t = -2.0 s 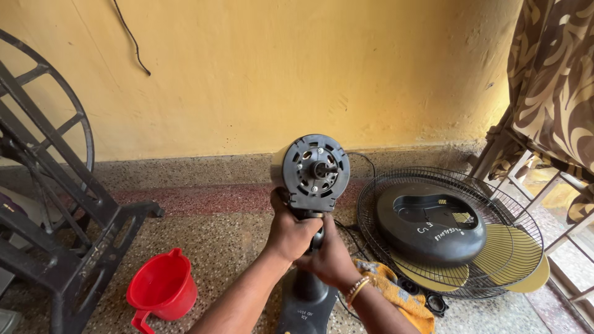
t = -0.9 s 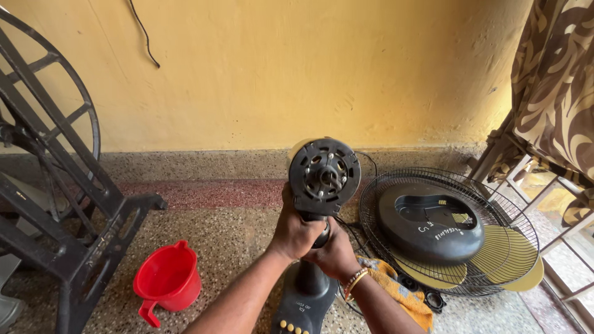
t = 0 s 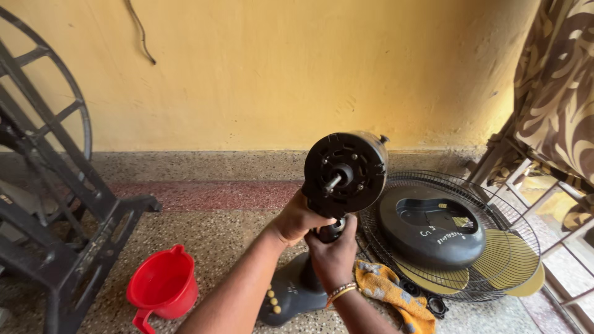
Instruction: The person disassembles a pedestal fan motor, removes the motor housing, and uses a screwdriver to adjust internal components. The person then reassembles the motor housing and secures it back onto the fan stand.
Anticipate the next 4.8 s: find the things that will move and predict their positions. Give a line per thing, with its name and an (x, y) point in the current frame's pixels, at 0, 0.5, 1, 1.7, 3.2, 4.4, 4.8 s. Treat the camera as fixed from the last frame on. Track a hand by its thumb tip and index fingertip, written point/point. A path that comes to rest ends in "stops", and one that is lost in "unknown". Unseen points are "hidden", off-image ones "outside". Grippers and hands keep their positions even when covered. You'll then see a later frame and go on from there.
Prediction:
black fan motor head: (346, 173) (339, 187) (341, 186) (341, 188) (345, 186) (354, 192) (350, 197)
black fan stand with base: (302, 283) (304, 281) (304, 282) (302, 288) (331, 285) stops
left hand: (333, 222)/(341, 185) (314, 233)/(327, 210) (317, 230)/(327, 213) (329, 239)/(309, 219) (337, 264)/(333, 232) (346, 257)/(333, 218) (347, 253)/(333, 229)
right hand: (308, 230)/(334, 216) (327, 231)/(332, 209) (321, 230)/(317, 226) (334, 231)/(328, 207) (328, 238)/(317, 214) (325, 234)/(321, 216) (325, 238)/(330, 217)

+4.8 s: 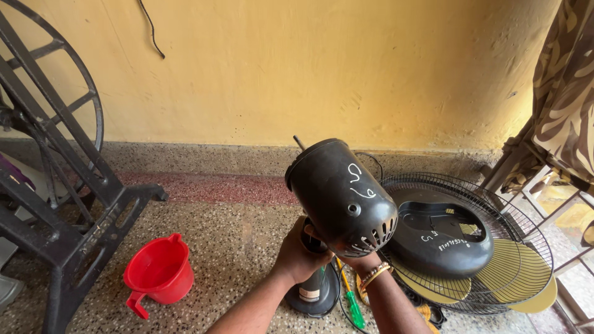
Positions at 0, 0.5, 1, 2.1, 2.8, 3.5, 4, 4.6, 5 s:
black fan motor head: (342, 197) (345, 202) (348, 192) (341, 211) (343, 214) (346, 216) (347, 210) (346, 236) (340, 237)
black fan stand with base: (312, 284) (312, 285) (313, 286) (311, 288) (307, 292) (307, 291) (305, 292) stops
left hand: (333, 253)/(321, 228) (340, 255)/(323, 228) (333, 253)/(320, 220) (338, 253)/(318, 222) (336, 254)/(314, 234) (333, 249)/(311, 237) (333, 246)/(311, 234) (320, 238)/(314, 227) (321, 234)/(314, 220)
right hand: (314, 237)/(322, 216) (317, 231)/(321, 212) (314, 234)/(313, 215) (327, 226)/(329, 206) (324, 229)/(326, 209) (326, 228)/(328, 210) (323, 224)/(325, 206) (346, 228)/(339, 211) (348, 230)/(339, 212)

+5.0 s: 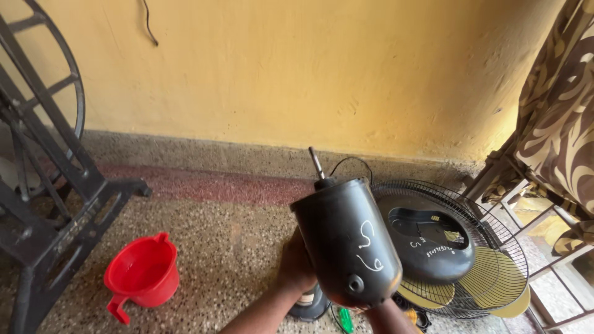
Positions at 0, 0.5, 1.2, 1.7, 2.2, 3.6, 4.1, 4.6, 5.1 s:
black fan motor head: (347, 241) (350, 236) (377, 235) (365, 221) (368, 197) (364, 196) (368, 196) (353, 190) (346, 196)
black fan stand with base: (307, 297) (315, 304) (317, 311) (316, 297) (317, 289) (314, 284) (315, 283) (310, 302) (314, 294)
left hand: (330, 238)/(321, 223) (351, 283)/(320, 209) (377, 306)/(387, 195) (354, 293)/(363, 173) (368, 255)/(361, 150) (375, 245)/(375, 168) (393, 241)/(383, 165) (431, 234)/(379, 163) (381, 244)/(375, 196)
right hand: (357, 235)/(345, 216) (360, 231)/(346, 212) (353, 227)/(334, 209) (322, 225)/(311, 214) (302, 240)/(309, 229) (301, 249)/(313, 221) (304, 246)/(312, 221) (299, 251)/(309, 233) (301, 248)/(312, 225)

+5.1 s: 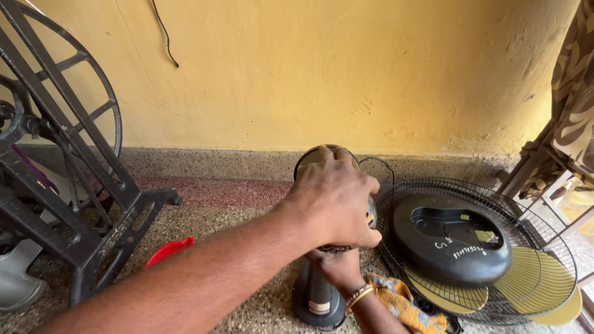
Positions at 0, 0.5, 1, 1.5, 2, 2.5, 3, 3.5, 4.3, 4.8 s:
black fan motor head: (334, 193) (330, 191) (349, 199) (350, 197) (342, 195) (337, 187) (347, 199) (349, 200) (353, 199) (353, 204)
black fan stand with base: (319, 292) (318, 291) (314, 294) (325, 291) (313, 291) (317, 277) (316, 290) (317, 290) (317, 294) (312, 294)
left hand: (367, 239)/(365, 192) (356, 244)/(361, 199) (396, 230)/(364, 165) (328, 252)/(334, 218) (325, 241)/(337, 217) (328, 238)/(334, 212) (344, 243)/(336, 204) (342, 243)/(336, 199) (342, 243)/(335, 217) (340, 246)/(338, 222)
right hand: (305, 248)/(317, 225) (305, 248)/(313, 231) (308, 249)/(317, 224) (312, 259)/(323, 229) (297, 258)/(328, 234) (307, 278)/(336, 239) (308, 267)/(326, 247) (307, 265)/(325, 247) (307, 275)/(311, 253) (299, 267)/(319, 237)

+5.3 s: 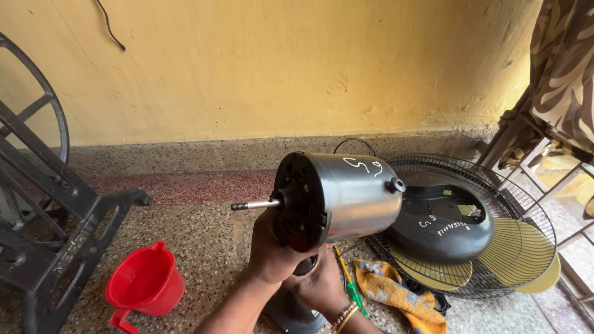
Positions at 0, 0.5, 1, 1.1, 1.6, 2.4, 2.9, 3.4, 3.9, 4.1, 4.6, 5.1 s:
black fan motor head: (336, 199) (293, 162) (278, 159) (283, 163) (285, 161) (280, 164) (278, 161) (285, 163) stops
small metal torsion spring: hidden hidden hidden hidden hidden hidden (318, 236) (301, 238) stops
left hand: (324, 237)/(311, 205) (308, 207)/(295, 192) (297, 200)/(287, 191) (301, 203)/(290, 192) (293, 199)/(291, 191) (290, 201)/(289, 192) (291, 198)/(288, 194) (295, 201)/(298, 202) stops
right hand: (277, 271)/(294, 237) (280, 277)/(294, 247) (279, 272)/(290, 234) (274, 284)/(306, 224) (333, 318)/(351, 292) (313, 317)/(314, 305) (328, 237)/(323, 227) (306, 241)/(307, 229) (302, 242)/(307, 231) (300, 240)/(319, 237) (299, 249)/(306, 240) (300, 254)/(306, 242)

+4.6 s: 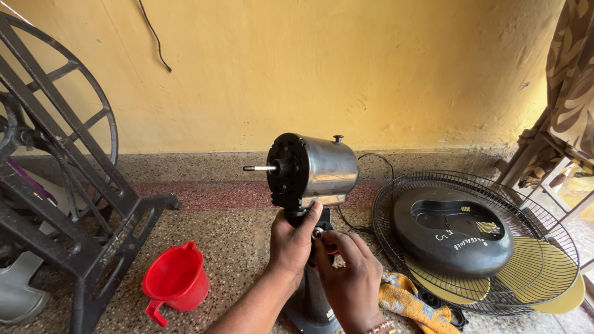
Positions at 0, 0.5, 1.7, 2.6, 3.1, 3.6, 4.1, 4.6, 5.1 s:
black fan motor head: (312, 171) (309, 172) (309, 171) (308, 172) (310, 172) (307, 175) (321, 188) (318, 187) (313, 187)
left hand: (317, 206)/(318, 208) (317, 206)/(318, 209) (314, 207)/(314, 206) (312, 207)/(313, 209) (314, 206)/(314, 210) (307, 209)/(312, 214) (302, 211)/(313, 215) (301, 217)/(308, 214) (300, 220)/(305, 215)

